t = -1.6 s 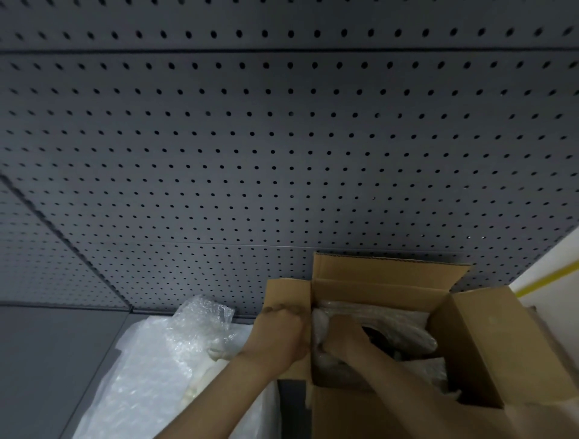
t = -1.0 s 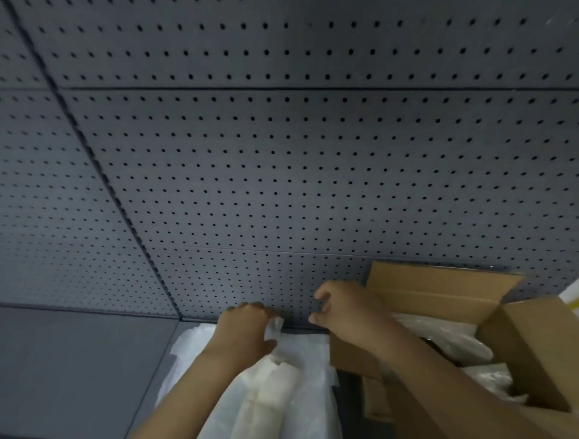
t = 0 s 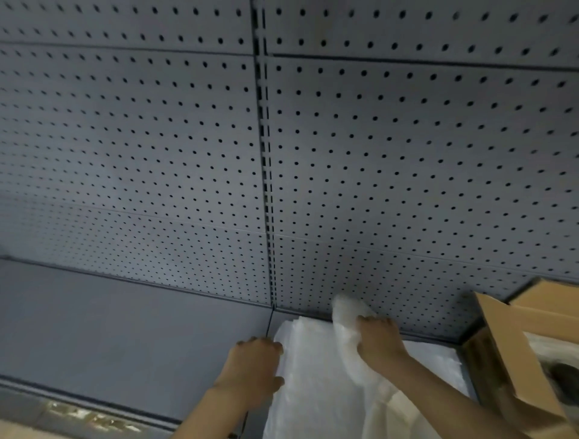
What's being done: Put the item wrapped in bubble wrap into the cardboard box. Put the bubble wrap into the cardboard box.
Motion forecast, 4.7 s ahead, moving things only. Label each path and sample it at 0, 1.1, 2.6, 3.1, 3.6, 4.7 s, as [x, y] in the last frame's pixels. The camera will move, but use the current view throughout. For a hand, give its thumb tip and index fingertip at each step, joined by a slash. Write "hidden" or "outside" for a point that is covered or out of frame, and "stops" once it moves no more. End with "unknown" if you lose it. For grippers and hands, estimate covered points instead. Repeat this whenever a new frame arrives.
crumpled clear bubble wrap piece: [351, 337] [476, 393] hidden outside outside outside
left hand: [282, 374]/[283, 345] [464, 417]/[469, 370] unknown
right hand: [365, 336]/[358, 329] [492, 426]/[489, 364] unknown

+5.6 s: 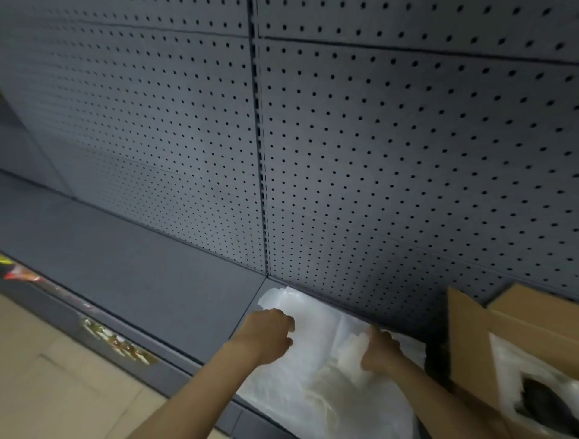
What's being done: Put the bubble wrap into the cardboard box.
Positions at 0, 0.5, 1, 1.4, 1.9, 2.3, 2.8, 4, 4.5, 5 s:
cream foam wrap strip: [342, 376] [325, 343] [318, 344] [375, 364] outside outside outside hidden hidden outside
left hand: [292, 334]/[294, 322] [265, 334]/[297, 315] [292, 349]/[336, 322] [391, 350]/[411, 335] outside outside outside outside [534, 433]/[511, 347] [535, 431]/[530, 353]
right hand: [363, 359]/[373, 326] [340, 336]/[341, 333] [326, 332]/[340, 328] [364, 377]/[372, 341] outside outside outside unknown

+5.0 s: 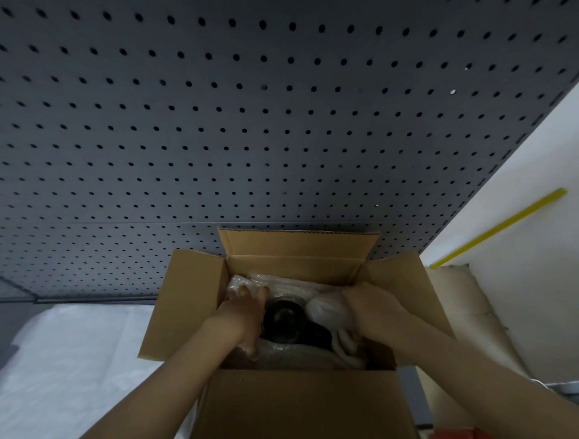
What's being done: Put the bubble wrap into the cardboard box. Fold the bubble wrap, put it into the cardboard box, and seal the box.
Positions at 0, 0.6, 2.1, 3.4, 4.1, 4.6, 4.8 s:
crumpled clear bubble wrap piece: [329, 310] [326, 307] [341, 306] stops
large white bubble wrap sheet: [86, 371] [86, 371] [86, 371] [27, 381] [23, 376] outside outside
left hand: [255, 355]/[266, 282] [259, 360]/[274, 286] outside outside outside outside outside
right hand: [347, 311]/[344, 300] [336, 338]/[339, 322] outside/[14, 347] [14, 385]/[32, 362] [64, 363]/[91, 357] outside outside

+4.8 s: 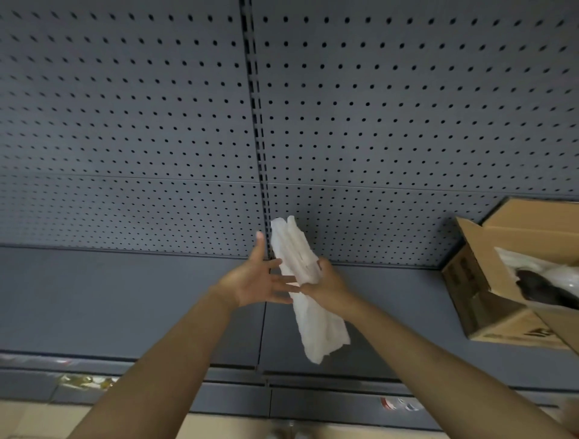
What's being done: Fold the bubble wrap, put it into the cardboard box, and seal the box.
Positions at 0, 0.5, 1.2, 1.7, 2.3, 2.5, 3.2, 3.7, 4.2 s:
large white bubble wrap sheet: [308, 290] [282, 309] [314, 292] [459, 276] outside outside outside outside outside
left hand: [262, 228]/[286, 261] [264, 299]/[262, 300] [275, 284]/[277, 278] [391, 255]/[376, 239] outside/[547, 209] outside/[548, 212] [526, 272]/[514, 244] [514, 271]/[494, 252] [513, 262]/[493, 231]
right hand: [298, 283]/[307, 262] [307, 322]/[306, 289] [378, 286]/[384, 281] [543, 267]/[552, 257] outside outside outside outside outside

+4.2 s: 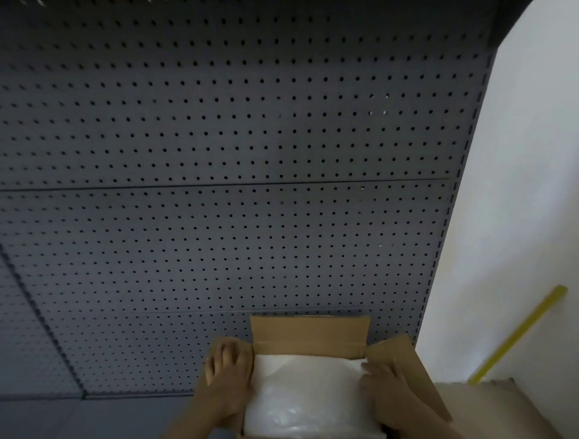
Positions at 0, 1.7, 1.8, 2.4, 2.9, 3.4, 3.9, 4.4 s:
cardboard box: [312, 385] [314, 407] [314, 408] [314, 411] [315, 423] [313, 424] [314, 417] [317, 411]
large white bubble wrap sheet: [310, 396] [316, 410] [316, 410] [316, 410] [316, 410] [316, 410] hidden hidden
left hand: [247, 380]/[244, 347] [286, 405]/[282, 409] [287, 411]/[280, 412] [266, 367]/[279, 343] [288, 374]/[299, 344] [288, 419]/[294, 373] [299, 379]/[288, 367] [288, 398]/[289, 369]
right hand: [362, 396]/[359, 400] [362, 412]/[350, 397] [366, 415]/[353, 400] [355, 420]/[349, 401] outside/[346, 411] outside/[313, 427] [339, 394]/[327, 361] [325, 407]/[322, 374]

